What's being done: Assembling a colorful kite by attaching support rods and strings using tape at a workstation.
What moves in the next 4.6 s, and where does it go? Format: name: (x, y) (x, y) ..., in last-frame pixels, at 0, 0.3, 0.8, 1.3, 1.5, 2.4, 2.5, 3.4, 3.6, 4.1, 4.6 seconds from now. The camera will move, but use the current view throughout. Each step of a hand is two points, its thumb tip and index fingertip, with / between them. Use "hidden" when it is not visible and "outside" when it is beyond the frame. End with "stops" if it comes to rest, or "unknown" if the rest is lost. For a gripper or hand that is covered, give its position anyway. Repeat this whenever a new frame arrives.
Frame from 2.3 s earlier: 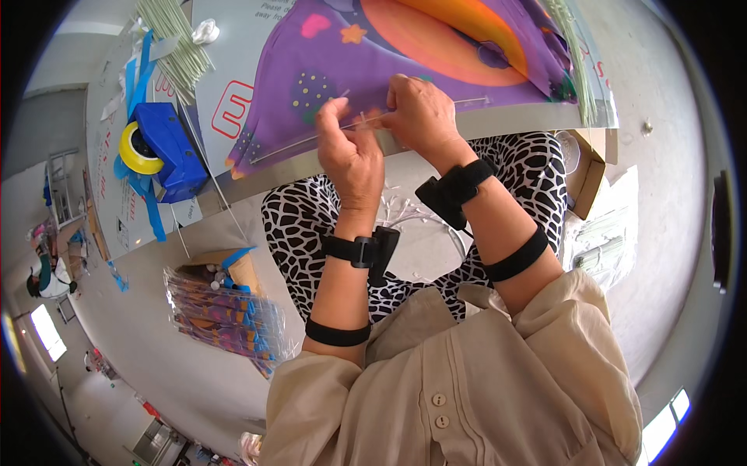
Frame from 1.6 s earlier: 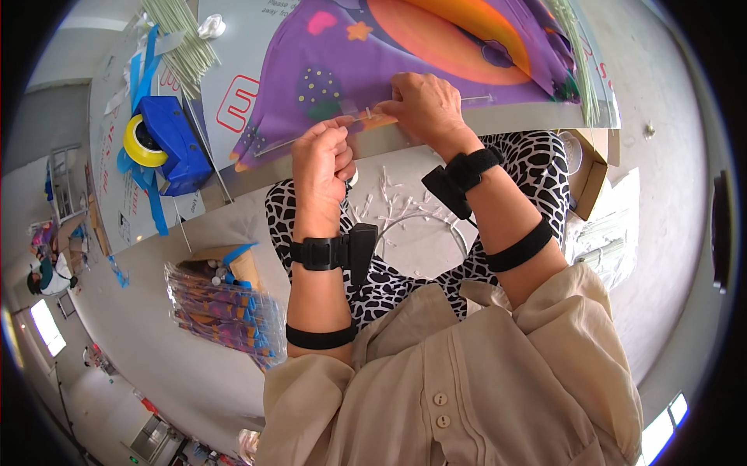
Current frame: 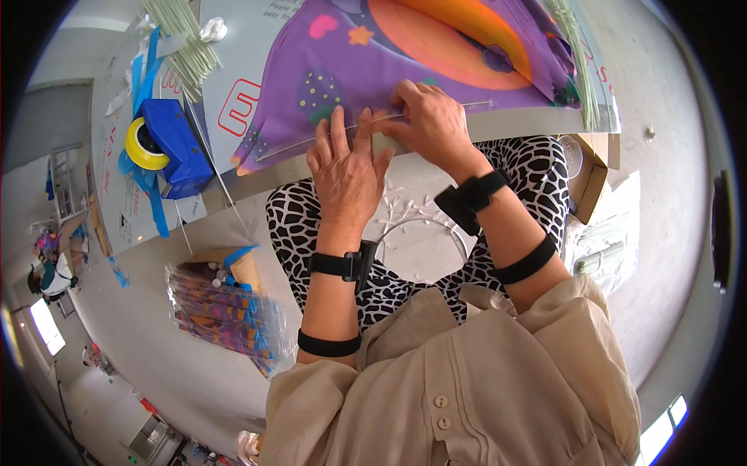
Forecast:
purple printed kite sheet: (388, 66) (388, 66) (389, 62) outside outside outside stops
thin white rod with connector: hidden hidden hidden hidden hidden hidden hidden (357, 104) (353, 112) (360, 119) (364, 120)
left hand: (384, 150)/(368, 115) (370, 152)/(328, 118) (253, 152)/(245, 152) (254, 111)/(245, 106) (323, 146)/(302, 110) (318, 153)/(298, 112) (319, 153)/(299, 112) (319, 129)/(311, 109) (331, 123)/(332, 114) (349, 122)/(349, 120) (355, 122)/(354, 121)
right hand: (386, 130)/(404, 105) (405, 142)/(392, 112) (425, 140)/(419, 102) (466, 41)/(470, 44) outside/(508, 3) (564, 44)/(563, 42) (572, 45)/(570, 43) (428, 101)/(417, 92) (420, 103)/(412, 92) (410, 111)/(410, 105) (373, 121)/(381, 115)

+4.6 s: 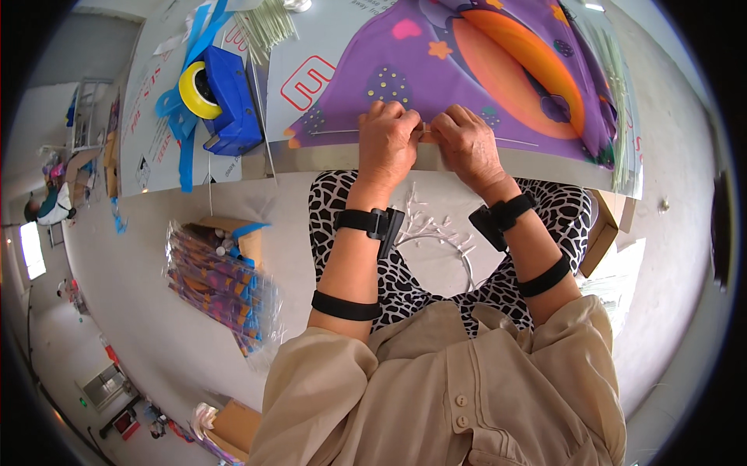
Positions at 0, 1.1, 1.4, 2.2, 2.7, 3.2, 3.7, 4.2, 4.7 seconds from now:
long thin pale stick: (265, 140) (265, 140) (265, 140) (265, 140) (265, 140) (265, 140) (265, 140) (263, 163) (265, 245)
left hand: (415, 130)/(416, 129) (414, 131)/(415, 128) (419, 130)/(418, 126) (423, 128)/(423, 129) (423, 130)/(423, 128) (277, 126)/(273, 126) (212, 121)/(205, 129) (210, 115)/(209, 122) (217, 175)/(214, 191)
right hand: (433, 134)/(443, 130) (456, 134)/(458, 129) (455, 134)/(458, 130) (455, 134)/(459, 129) (454, 133)/(459, 130) (463, 133)/(467, 128) (342, 182)/(346, 181) (275, 182)/(278, 185) (321, 312)/(323, 314)

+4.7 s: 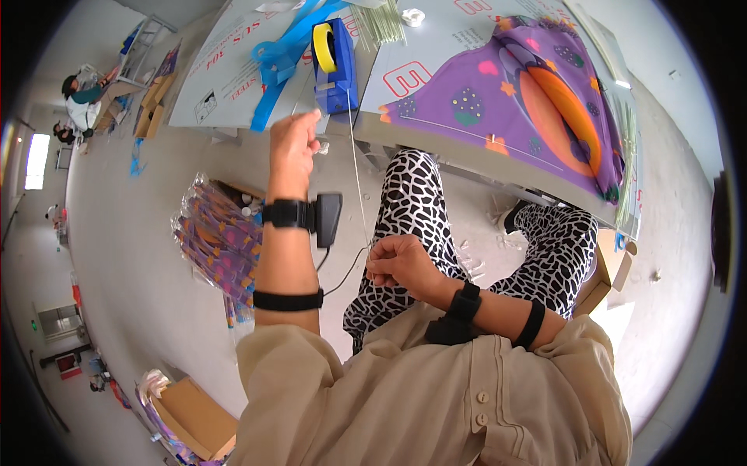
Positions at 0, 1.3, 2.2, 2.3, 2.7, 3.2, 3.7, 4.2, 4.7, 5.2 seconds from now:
long thin pale stick: (356, 175) (373, 112) (377, 108) stops
long strip of clear tape: (322, 105) (342, 198) (338, 194) (348, 196) (394, 176) (487, 179) (490, 147) stops
left hand: (318, 113)/(309, 125) (349, 305)/(347, 309) (341, 309)/(338, 313) (346, 308)/(342, 311) (322, 283)/(319, 285) (367, 171)/(366, 172) (386, 121)/(384, 123) (383, 111)/(383, 111) stops
right hand: (369, 264)/(370, 266) (373, 122)/(384, 122) (335, 99)/(340, 106) (346, 106)/(349, 110) (459, 89)/(460, 92) (577, 191)/(580, 195) (567, 180)/(567, 185) stops

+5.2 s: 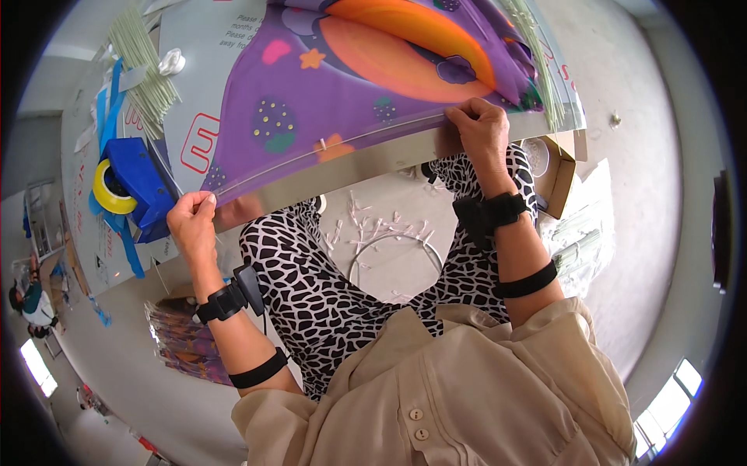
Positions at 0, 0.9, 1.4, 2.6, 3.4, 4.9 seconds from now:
left hand: (211, 196)/(210, 196) (216, 194)/(215, 193) (220, 187)/(220, 189) (213, 191)/(212, 188) (219, 193)/(213, 197) (310, 187)/(266, 156)

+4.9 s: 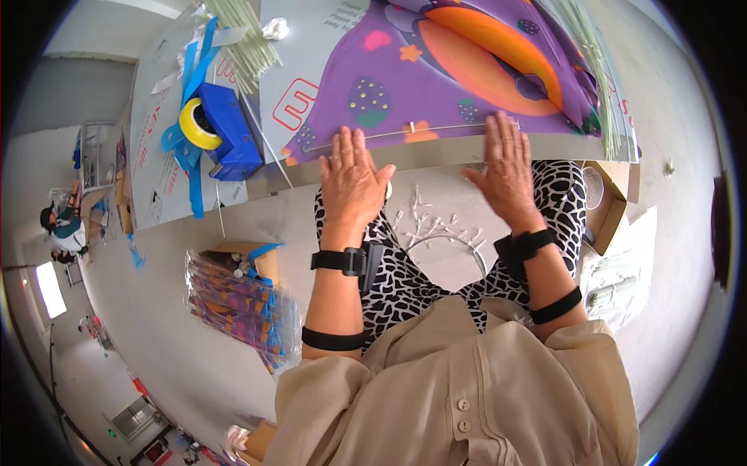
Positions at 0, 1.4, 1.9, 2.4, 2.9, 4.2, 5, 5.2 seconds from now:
left hand: (389, 166)/(354, 130) (227, 175)/(225, 184) (297, 155)/(296, 154) (308, 149)/(307, 147) (308, 151)/(302, 144) (202, 159)/(196, 170) (215, 159)/(201, 156) (204, 155)/(191, 156)
right hand: (468, 170)/(493, 118) (427, 158)/(434, 155) stops

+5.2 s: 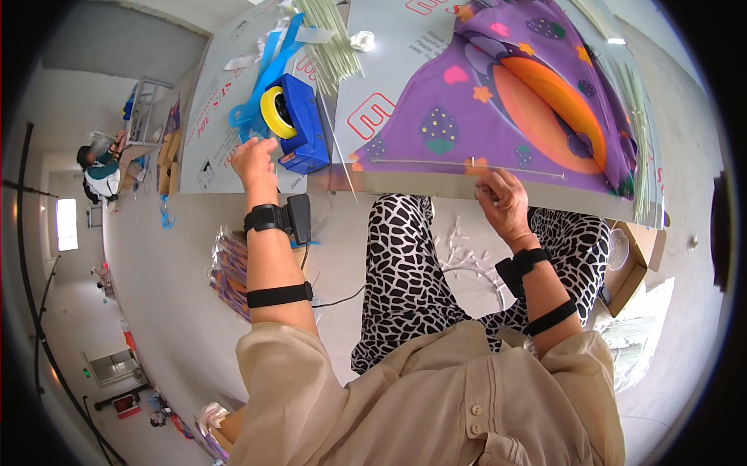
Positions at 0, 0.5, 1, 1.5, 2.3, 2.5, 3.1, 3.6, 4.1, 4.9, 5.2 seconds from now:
small piece of clear tape: hidden (319, 188) (445, 142) (460, 146) (466, 139) (462, 126) (451, 157) (459, 159) stops
left hand: (274, 139)/(259, 137) (312, 185)/(309, 187) (443, 154)/(441, 145) (457, 157)/(457, 151) (465, 146)/(466, 147) (467, 141)/(465, 130) (439, 161)/(448, 160) (449, 166)/(457, 165) (448, 166)/(457, 166) (455, 164)/(455, 163) (457, 164)/(458, 164)
right hand: (483, 194)/(486, 187) (481, 194)/(485, 188) (490, 203)/(492, 202) (502, 191)/(504, 192) (478, 166)/(497, 165) (469, 168)/(496, 166) (477, 156)/(496, 159) (482, 159)/(496, 156) (471, 165)/(497, 162) stops

